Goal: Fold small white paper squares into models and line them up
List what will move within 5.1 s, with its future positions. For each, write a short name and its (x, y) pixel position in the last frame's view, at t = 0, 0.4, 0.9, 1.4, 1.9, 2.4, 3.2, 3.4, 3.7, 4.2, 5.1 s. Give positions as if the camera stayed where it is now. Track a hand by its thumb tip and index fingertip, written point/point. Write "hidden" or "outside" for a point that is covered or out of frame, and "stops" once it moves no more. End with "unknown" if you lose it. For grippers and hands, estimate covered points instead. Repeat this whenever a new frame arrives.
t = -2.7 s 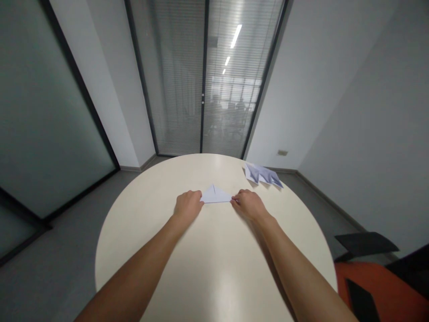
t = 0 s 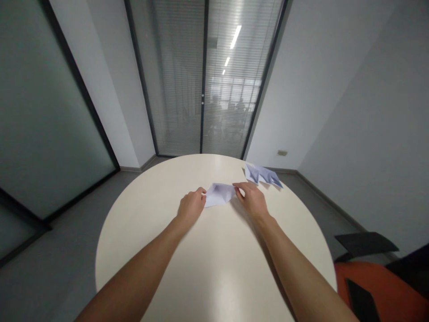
white folded paper boat: (219, 194) (218, 197) (216, 197) (218, 201) (221, 203) (220, 203) (221, 207) stops
left hand: (203, 197)/(205, 194) (209, 202)/(208, 200) (207, 197)/(209, 191) (216, 209)/(217, 202) (219, 213)/(226, 208) (216, 210)/(221, 203) (217, 210)/(219, 203) (213, 205)/(218, 202) (216, 210)/(218, 202) (216, 211)/(223, 211) (219, 212)/(222, 204)
right hand: (237, 189)/(233, 186) (228, 193)/(224, 190) (218, 212)/(213, 209) (223, 206)/(219, 197) (226, 205)/(220, 197) (227, 202)/(221, 196) (224, 208)/(220, 197) (223, 210)/(221, 197) (225, 206)/(219, 196) stops

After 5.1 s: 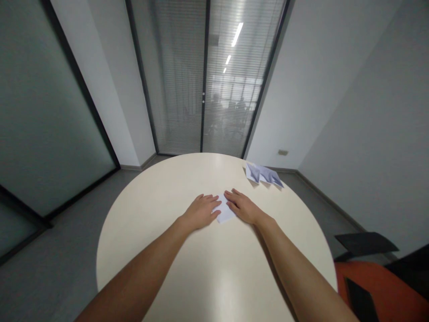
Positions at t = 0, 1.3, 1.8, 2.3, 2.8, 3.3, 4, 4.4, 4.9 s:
left hand: (219, 211)/(222, 203) (209, 202)/(211, 200) (212, 200)/(213, 203) (209, 200)/(209, 202) (207, 200)/(212, 191) (211, 202)/(215, 202) (213, 204)/(218, 204) (207, 203)/(215, 199) (215, 207)/(216, 200)
right hand: (228, 203)/(221, 195) (230, 204)/(226, 203) (228, 203)/(227, 206) (231, 199)/(232, 206) (233, 201)/(227, 195) (232, 202)/(223, 196) (224, 208)/(217, 200) stops

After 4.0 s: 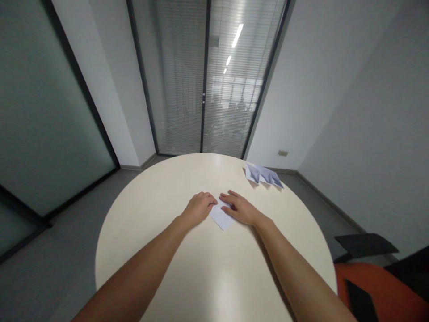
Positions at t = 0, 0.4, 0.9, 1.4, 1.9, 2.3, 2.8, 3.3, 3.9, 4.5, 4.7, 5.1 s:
white folded paper boat: (221, 212) (220, 212) (220, 212) (220, 212) (217, 209) (215, 204) (215, 201) (215, 199) (219, 195) (218, 196) (219, 201) (220, 207)
left hand: (213, 204)/(217, 205) (206, 203)/(214, 199) (215, 207)/(215, 200) (212, 207)/(219, 209) (222, 210)/(215, 206) (216, 211)/(216, 207) (214, 210)/(217, 210) (215, 208)/(217, 209) (213, 193)/(215, 193) (210, 188)/(210, 186) (210, 189)/(209, 187) (214, 205)/(219, 197)
right hand: (223, 208)/(216, 200) (224, 208)/(218, 200) (223, 208)/(218, 201) (223, 208)/(217, 198) (226, 208)/(217, 204) (223, 208)/(218, 205) (223, 210)/(218, 207) (222, 207)/(221, 210) (227, 196)/(225, 197) (229, 191)/(226, 187) (228, 192)/(226, 188) (228, 198)/(224, 195)

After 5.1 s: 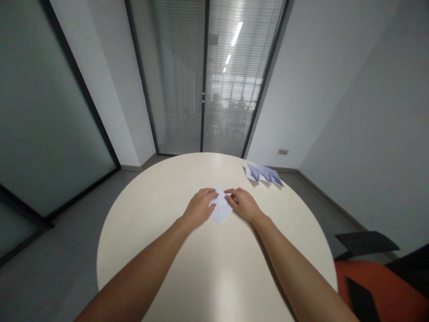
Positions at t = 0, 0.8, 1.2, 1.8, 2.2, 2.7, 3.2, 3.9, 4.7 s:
left hand: (214, 204)/(219, 195) (214, 206)/(216, 199) (213, 206)/(219, 203) (216, 221)/(220, 208) (217, 217)/(219, 206) (215, 215)/(217, 207) (211, 211)/(213, 207) (209, 198)/(210, 201) (208, 202)/(214, 196)
right hand: (228, 197)/(224, 194) (226, 203)/(218, 200) (227, 203)/(221, 203) (233, 207)/(228, 204) (230, 207)/(225, 205) (231, 208)/(225, 206) (230, 206)/(227, 203) (232, 199)/(229, 203) (227, 202)/(218, 198)

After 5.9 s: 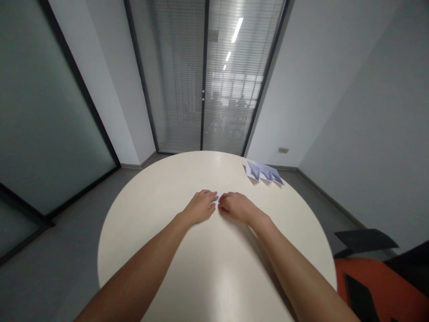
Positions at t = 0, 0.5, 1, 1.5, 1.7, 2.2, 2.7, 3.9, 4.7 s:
left hand: (213, 204)/(220, 199) (214, 204)/(220, 199) (215, 205)/(220, 200) (215, 205)/(219, 198) (215, 205)/(219, 197) (216, 201)/(219, 199) (216, 196)/(218, 193) (210, 192)/(210, 192) (216, 206)/(218, 198)

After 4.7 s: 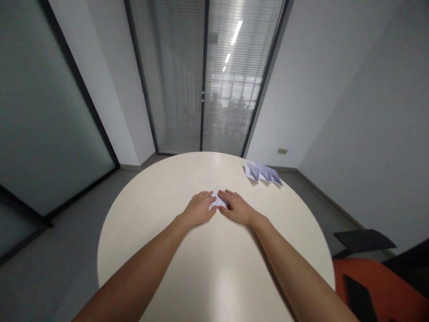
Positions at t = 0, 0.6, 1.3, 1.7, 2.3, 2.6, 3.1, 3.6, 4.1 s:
white folded paper boat: (217, 200) (218, 201) (218, 199) (221, 204) (219, 202) (223, 196) (222, 196) (223, 197) (221, 189)
left hand: (215, 207)/(217, 199) (216, 207)/(219, 201) (214, 197)/(217, 187) (219, 193)/(220, 194) (215, 190)/(216, 192) (216, 195)/(216, 191) (213, 192)/(215, 192) (217, 189)/(219, 190) (205, 179)/(205, 181)
right hand: (219, 207)/(216, 194) (219, 210)/(217, 193) (221, 199)/(219, 188) (223, 193)/(221, 195) (221, 197)/(219, 196) (224, 194)/(223, 192) (225, 196)/(224, 193) (227, 188)/(224, 190) (237, 180)/(234, 182)

